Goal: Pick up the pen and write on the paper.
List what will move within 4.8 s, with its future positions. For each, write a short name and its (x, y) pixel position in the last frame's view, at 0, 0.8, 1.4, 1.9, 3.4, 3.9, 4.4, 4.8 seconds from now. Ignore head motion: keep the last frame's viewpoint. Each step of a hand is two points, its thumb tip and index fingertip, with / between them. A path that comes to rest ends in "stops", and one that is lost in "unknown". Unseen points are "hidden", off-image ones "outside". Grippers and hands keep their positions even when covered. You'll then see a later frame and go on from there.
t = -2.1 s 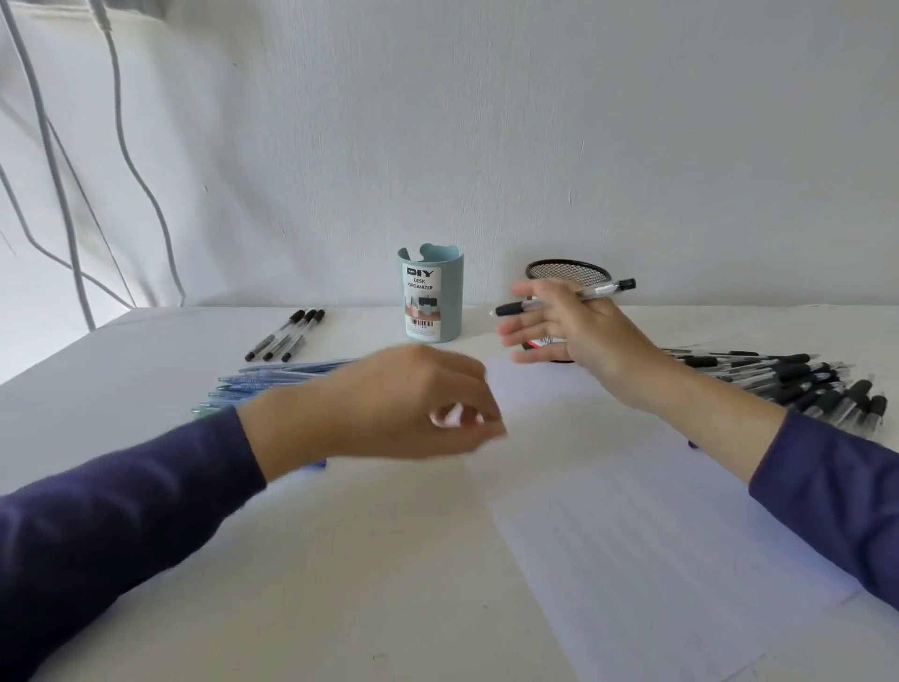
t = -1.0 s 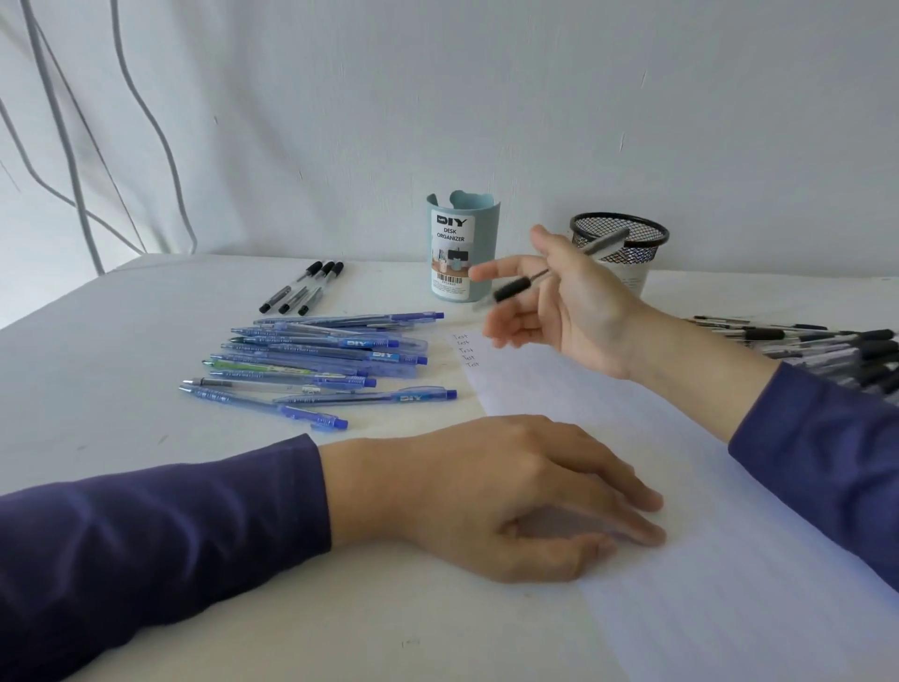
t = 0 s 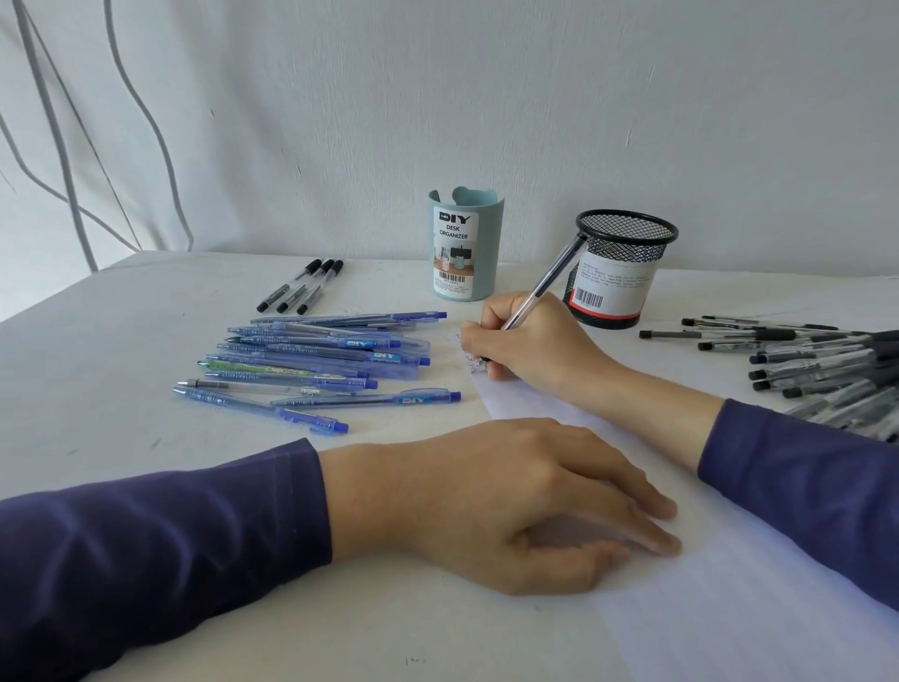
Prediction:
clear pen with black grip: (535, 295) (539, 292) (541, 291) (572, 285) (586, 362) (584, 270) (346, 274) (322, 287)
clear pen with black grip: (705, 335) (705, 335) (705, 335) (705, 335) (733, 335) (698, 262) (686, 260) (669, 257)
left hand: (604, 534)/(654, 519) (609, 534)/(655, 517) (607, 531)/(655, 518) (609, 534)/(656, 517) (581, 376)/(599, 362) (545, 285)/(552, 271) (353, 271)/(332, 285) (338, 279)/(326, 281)
right hand: (462, 331)/(492, 351) (467, 332)/(496, 353) (472, 332)/(499, 352) (490, 288)/(502, 336) (673, 339)/(669, 330) (652, 279)/(641, 275) (570, 296)/(608, 305) (568, 296)/(594, 284)

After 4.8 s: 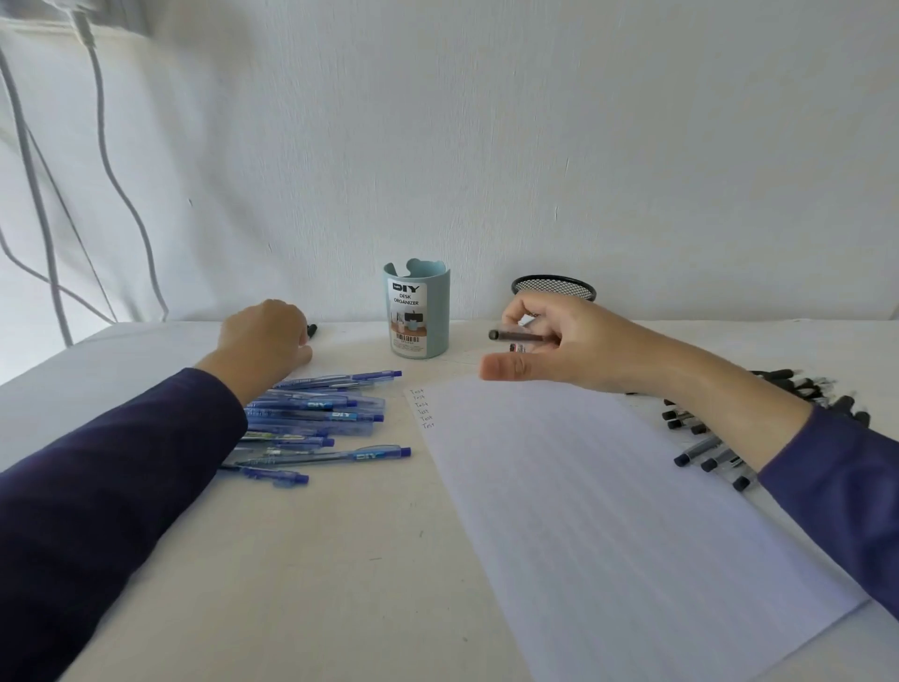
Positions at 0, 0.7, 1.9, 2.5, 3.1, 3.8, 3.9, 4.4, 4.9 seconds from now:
clear pen with black grip: (531, 337) (543, 323) (475, 369) (472, 369) (474, 369) (478, 367) (479, 368) (481, 366) (487, 343)
left hand: (302, 344)/(291, 346) (306, 326)/(283, 333) (538, 597)/(585, 570) (539, 595)/(582, 569) (538, 598)/(581, 572) (539, 595)/(582, 569) (540, 596)/(583, 571) stops
right hand: (483, 361)/(513, 346) (527, 268)/(488, 335) (427, 381)/(453, 403) (421, 385)/(447, 406) (424, 387)/(450, 407) (430, 383)/(462, 405) (430, 383)/(461, 405) (432, 384)/(462, 405) (433, 331)/(452, 363)

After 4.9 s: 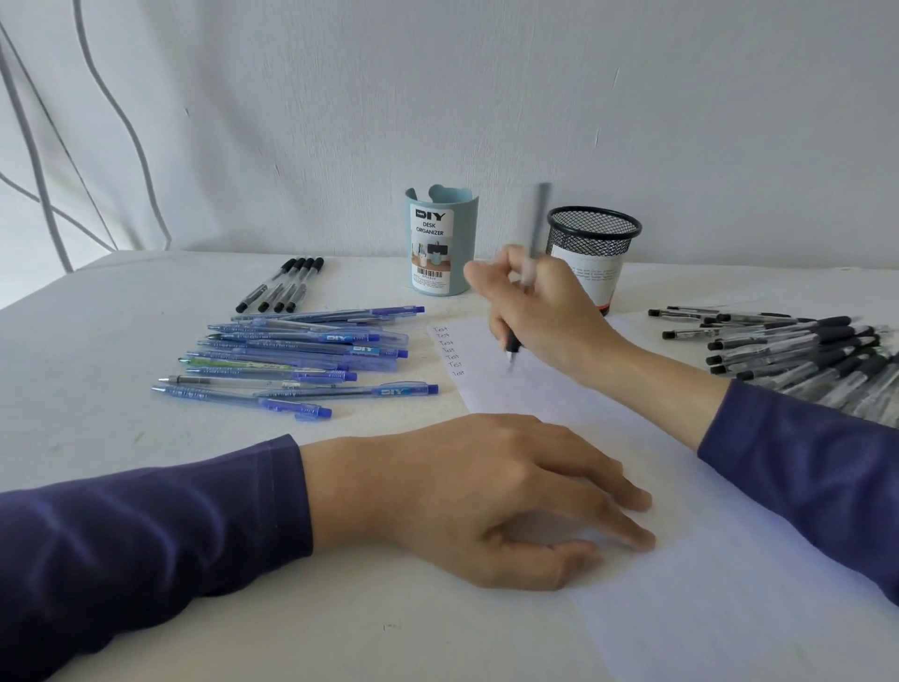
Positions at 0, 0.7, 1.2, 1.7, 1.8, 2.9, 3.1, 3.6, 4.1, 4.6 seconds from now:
clear pen with black grip: (527, 274) (502, 336) (511, 354) (515, 343) (511, 339) (318, 284) stops
clear pen with black grip: (705, 315) (705, 315) (708, 303) (710, 293) (706, 254) (608, 223) (574, 212) (552, 229) (556, 261) (522, 304)
left hand: (583, 538)/(636, 515) (584, 533)/(629, 512) (591, 468)/(620, 448) (514, 335)/(522, 330) (508, 332)/(520, 326) (332, 274)/(302, 254) (324, 274)/(299, 282) (331, 264)/(297, 281) (643, 462)/(644, 451) (634, 539)/(660, 526)
right hand: (467, 258)/(487, 296) (489, 339)/(464, 327) (591, 323)/(576, 334) (663, 293)/(657, 288) (655, 250)/(664, 246) (503, 236)/(525, 266) (499, 198)/(504, 227) (524, 227)/(482, 243) (491, 282)/(481, 302) (454, 322)/(483, 348)

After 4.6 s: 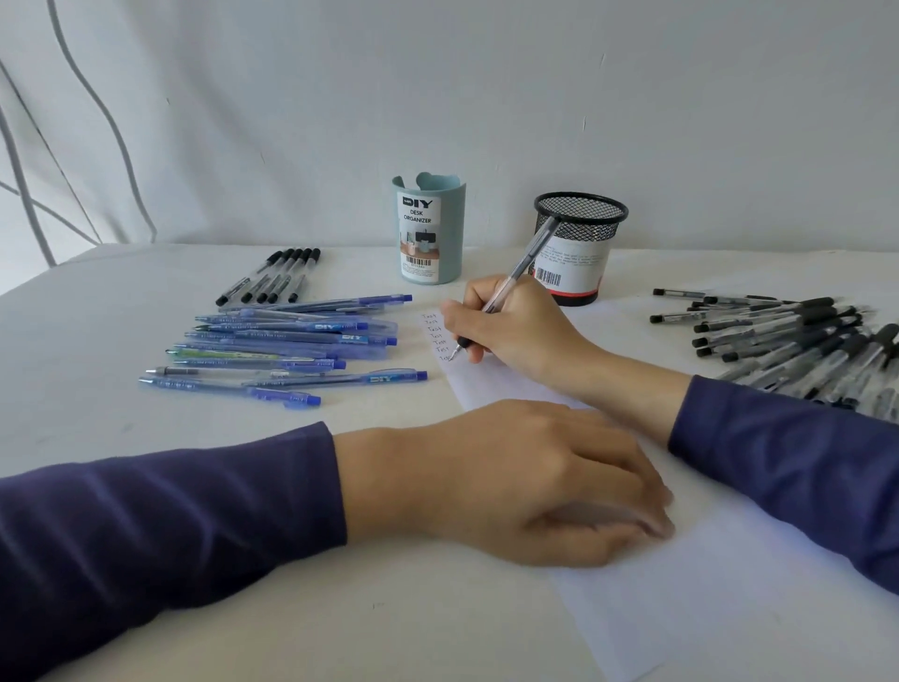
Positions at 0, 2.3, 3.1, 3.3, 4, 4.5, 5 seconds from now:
clear pen with black grip: (506, 287) hidden hidden hidden (559, 334) (575, 329) (415, 143)
clear pen with black grip: (711, 295) (711, 295) (711, 295) (711, 295) (711, 295) (715, 298) (697, 174)

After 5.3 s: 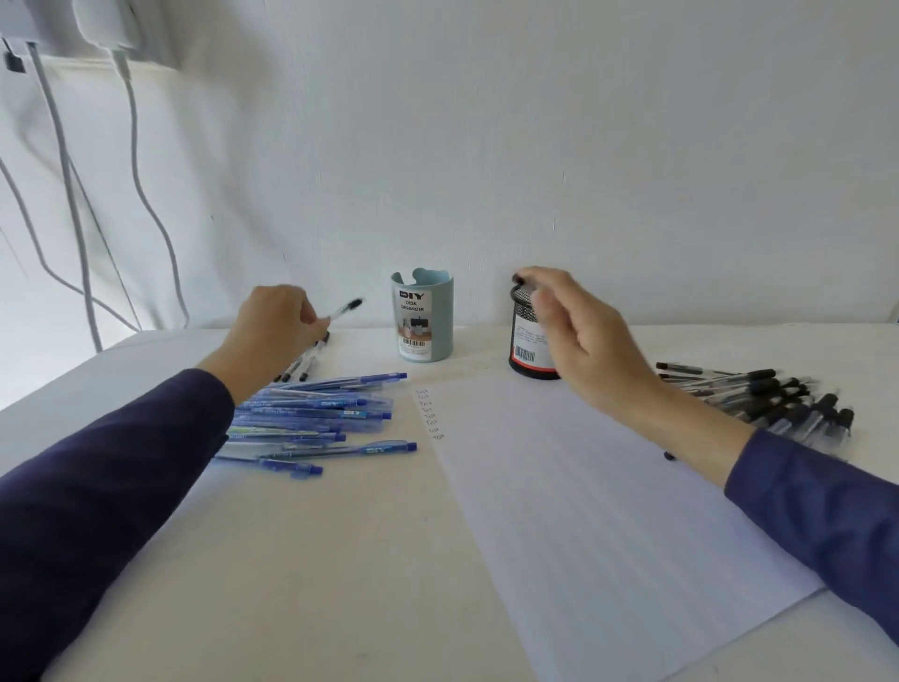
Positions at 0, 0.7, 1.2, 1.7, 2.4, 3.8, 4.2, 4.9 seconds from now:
clear pen with black grip: (324, 323) (320, 350) (322, 357) stops
clear pen with black grip: (541, 295) (514, 399) (538, 327) (500, 342) (506, 379) (505, 378) (506, 378) (498, 357)
left hand: (325, 319)/(304, 332) (311, 361)/(303, 364) (459, 449)/(477, 440) (507, 566)/(540, 538) (506, 571)/(537, 539) (507, 571)/(536, 542) (505, 570)/(538, 541) (507, 563)/(532, 536)
right hand: (540, 294)/(513, 279) (468, 425)/(483, 389) (499, 333)/(503, 326) (468, 333)/(445, 348) (436, 393)/(463, 417) (440, 398)/(466, 418) (443, 395)/(470, 417) (446, 327)/(442, 340)

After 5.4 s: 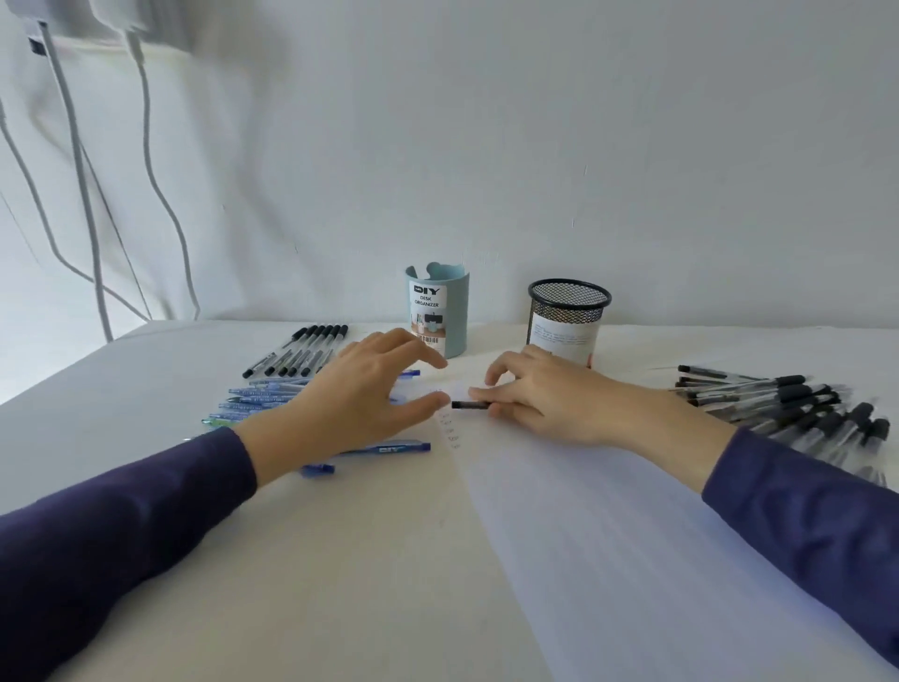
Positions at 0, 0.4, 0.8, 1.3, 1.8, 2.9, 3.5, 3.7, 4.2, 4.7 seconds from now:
clear pen with black grip: (506, 405) (525, 409) (532, 383) (369, 284) (275, 340) (282, 349) stops
clear pen with black grip: (728, 375) hidden hidden hidden hidden (583, 297) (552, 316) (527, 347) (515, 384) (504, 387)
left hand: (447, 397)/(442, 368) (499, 412)/(507, 392) (486, 386)/(500, 376) (366, 295)/(360, 283) (282, 338)/(279, 344) (275, 347)/(271, 351) (481, 410)/(487, 409) (531, 574)/(569, 542) (526, 619)/(569, 581) (526, 623)/(568, 579)
right hand: (489, 403)/(465, 389) (605, 340)/(630, 354) (702, 366)/(699, 378) (688, 361)/(677, 370) (678, 326)/(650, 298) (563, 216)/(535, 286) (533, 283)/(495, 318) (487, 344)/(466, 363) (467, 412)/(490, 419) (459, 417)/(481, 425)

